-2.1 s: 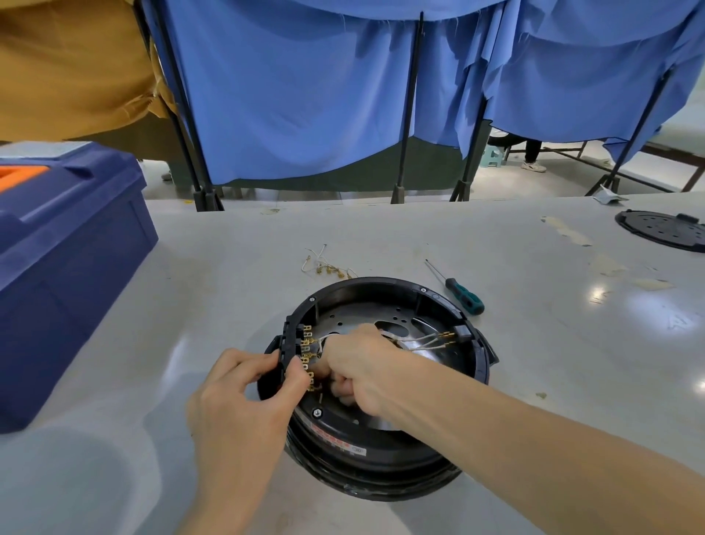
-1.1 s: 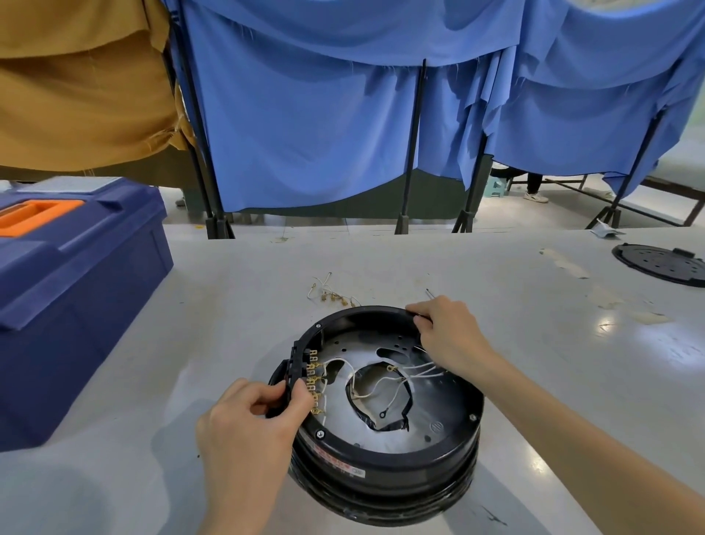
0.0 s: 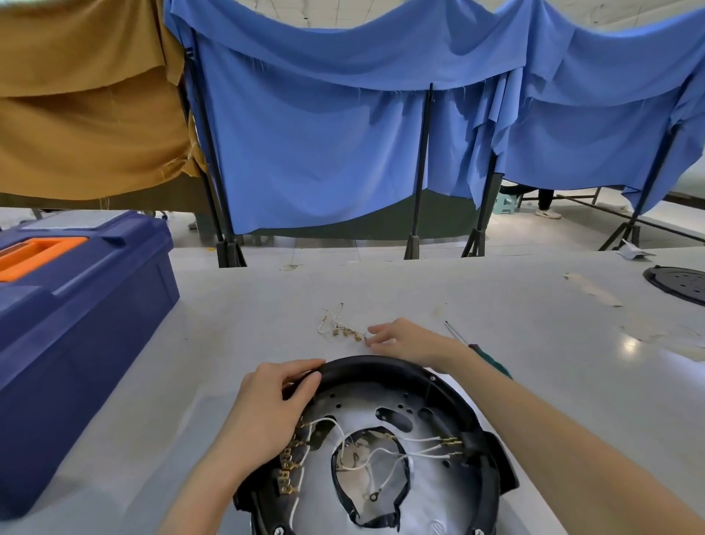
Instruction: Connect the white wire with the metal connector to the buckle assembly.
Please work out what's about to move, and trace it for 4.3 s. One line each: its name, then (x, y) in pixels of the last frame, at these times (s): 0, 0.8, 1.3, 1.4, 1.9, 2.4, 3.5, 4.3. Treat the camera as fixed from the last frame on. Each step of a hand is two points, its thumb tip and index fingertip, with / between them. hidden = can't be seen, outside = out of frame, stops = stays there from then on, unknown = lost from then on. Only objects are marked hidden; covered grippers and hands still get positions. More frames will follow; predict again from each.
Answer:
round black appliance base: (372, 469) (371, 485) (371, 485) (371, 485) (371, 485) (371, 485) (371, 485) (364, 501)
white wire with several brass connectors: (351, 333) (358, 330) (357, 332) (366, 333) (372, 352) (356, 369) (358, 348) (314, 432)
left hand: (316, 371)/(327, 357) (327, 350)/(321, 309) (342, 348)/(340, 349) (351, 351)/(347, 355) (399, 390)/(380, 391) (352, 360)/(344, 355) (337, 368)/(322, 343) (287, 407)/(281, 408)
right hand: (374, 344)/(371, 351) (389, 338)/(392, 332) (381, 316)/(377, 306) (378, 313)/(375, 305) (359, 334)/(364, 311) (340, 399)/(346, 277) (360, 332)/(355, 340) (321, 422)/(320, 434)

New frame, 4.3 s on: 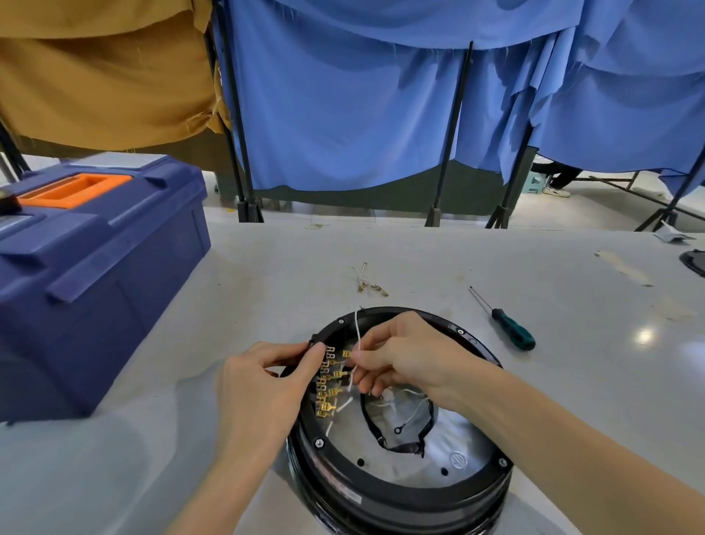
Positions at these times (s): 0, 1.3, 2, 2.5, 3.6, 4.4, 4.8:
left hand: (324, 342)/(319, 344) (316, 345)/(316, 351) (316, 345)/(316, 351) (317, 344)/(316, 359) (319, 343)/(319, 347) (323, 345)/(312, 352) (320, 345)/(308, 367)
right hand: (354, 360)/(353, 370) (352, 365)/(350, 366) (351, 365)/(348, 364) (354, 356)/(345, 356) (347, 363)/(345, 365) (345, 361)/(350, 373) (333, 381)/(341, 385)

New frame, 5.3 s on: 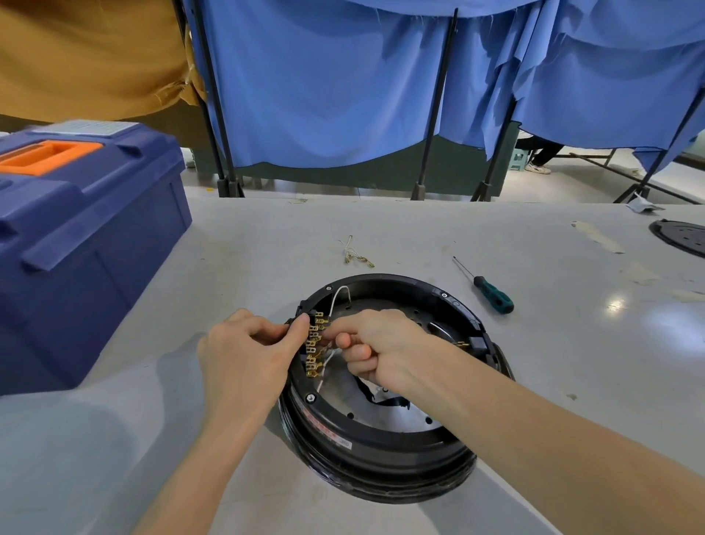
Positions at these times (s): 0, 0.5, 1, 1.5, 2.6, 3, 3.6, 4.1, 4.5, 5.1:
left hand: (307, 310)/(299, 334) (307, 310)/(299, 334) (308, 310)/(300, 333) (306, 311)/(299, 336) (308, 312)/(299, 338) (308, 309)/(299, 335) (311, 316)/(294, 351) stops
right hand: (325, 339)/(333, 337) (331, 340)/(331, 335) (328, 343)/(326, 341) (330, 348)/(327, 344) (322, 347)/(332, 342) (321, 342)/(334, 342) (318, 352)/(351, 359) (320, 353)/(332, 359) stops

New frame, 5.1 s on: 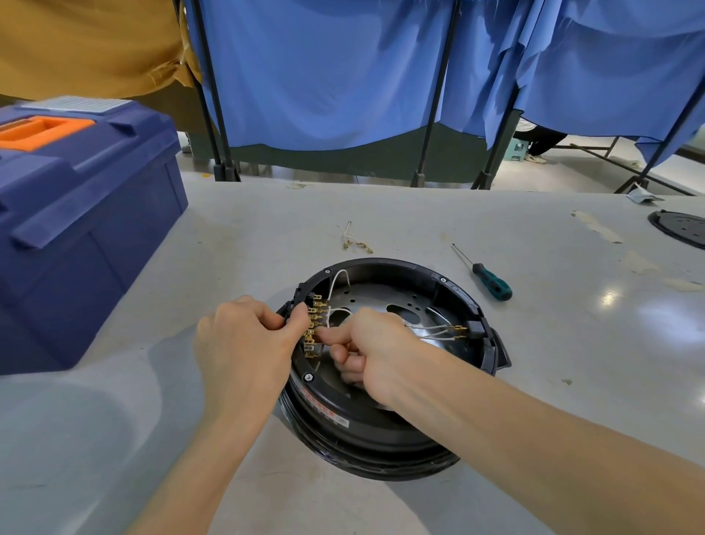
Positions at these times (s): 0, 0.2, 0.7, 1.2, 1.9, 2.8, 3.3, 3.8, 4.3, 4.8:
left hand: (306, 299)/(291, 334) (305, 298)/(290, 331) (306, 299)/(291, 332) (306, 299)/(290, 332) (305, 300)/(289, 334) (307, 299)/(291, 338) (308, 301)/(278, 351) stops
right hand: (318, 340)/(334, 346) (320, 339)/(316, 338) (321, 342)/(341, 338) (320, 337)/(343, 338) (312, 347)/(315, 346) (318, 353)/(323, 350) stops

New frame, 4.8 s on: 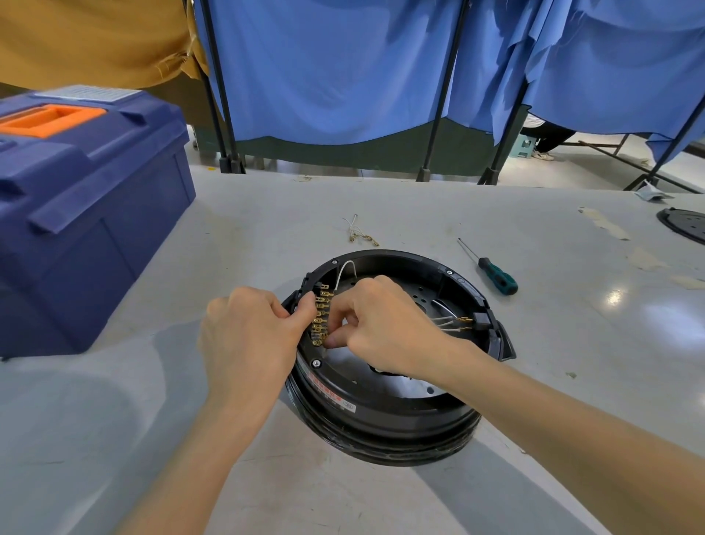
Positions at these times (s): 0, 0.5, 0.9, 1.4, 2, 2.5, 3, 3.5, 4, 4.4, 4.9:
round black appliance base: (395, 357) (394, 357) (396, 357) (395, 357) (394, 358) (392, 358) (397, 358) (394, 352) (395, 342) stops
white wire with brass end connector: (356, 232) (356, 232) (356, 232) (356, 232) (356, 232) (356, 232) (356, 232) (356, 232) (359, 231) (380, 220) (383, 221)
left hand: (315, 289)/(292, 338) (315, 289)/(291, 338) (314, 288)/(292, 339) (314, 288)/(292, 337) (316, 286)/(283, 329) (311, 289)/(289, 328) (314, 289)/(280, 339) (332, 255)/(334, 254) (331, 255)/(335, 263) (332, 255)/(337, 261) (347, 236)/(349, 222)
right hand: (323, 340)/(332, 337) (324, 339)/(332, 339) (323, 340)/(334, 337) (325, 339)/(333, 341) (335, 329)/(347, 345) (323, 343)/(343, 346) (336, 322)/(350, 344) (402, 239)/(389, 244) (385, 241)/(388, 247) (414, 231)/(405, 227) (393, 235)/(395, 225)

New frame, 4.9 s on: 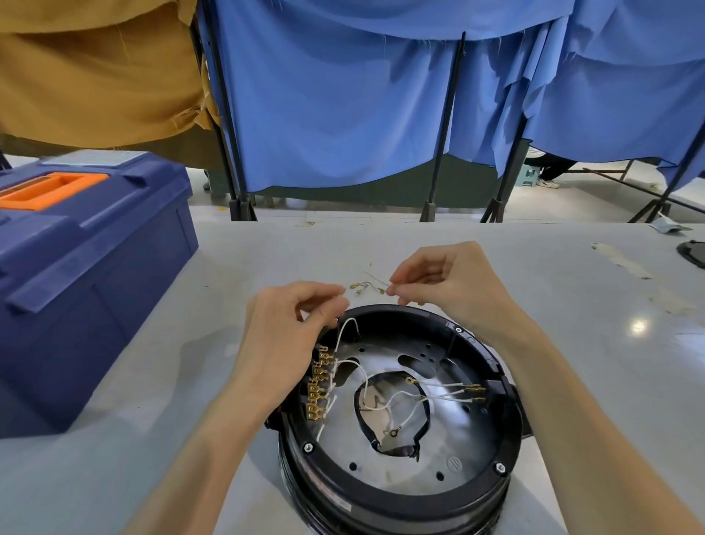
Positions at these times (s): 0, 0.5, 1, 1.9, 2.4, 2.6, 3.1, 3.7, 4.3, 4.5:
white wire with brass end connector: (381, 281) (399, 291) (404, 313) (351, 328) (347, 325) (347, 325) (347, 325) (346, 325) (365, 379) (367, 382)
left hand: (343, 299)/(345, 283) (384, 319)/(387, 329) (401, 335)/(390, 331) (319, 341)/(304, 352) stops
right hand: (393, 294)/(395, 284) (394, 243)/(368, 272) (385, 282)/(375, 278) (351, 347)/(350, 358) (346, 349)/(347, 360) (348, 349)/(348, 360) (344, 348)/(347, 360) (343, 351)/(347, 360) (344, 337)/(337, 347) (338, 341)/(336, 352)

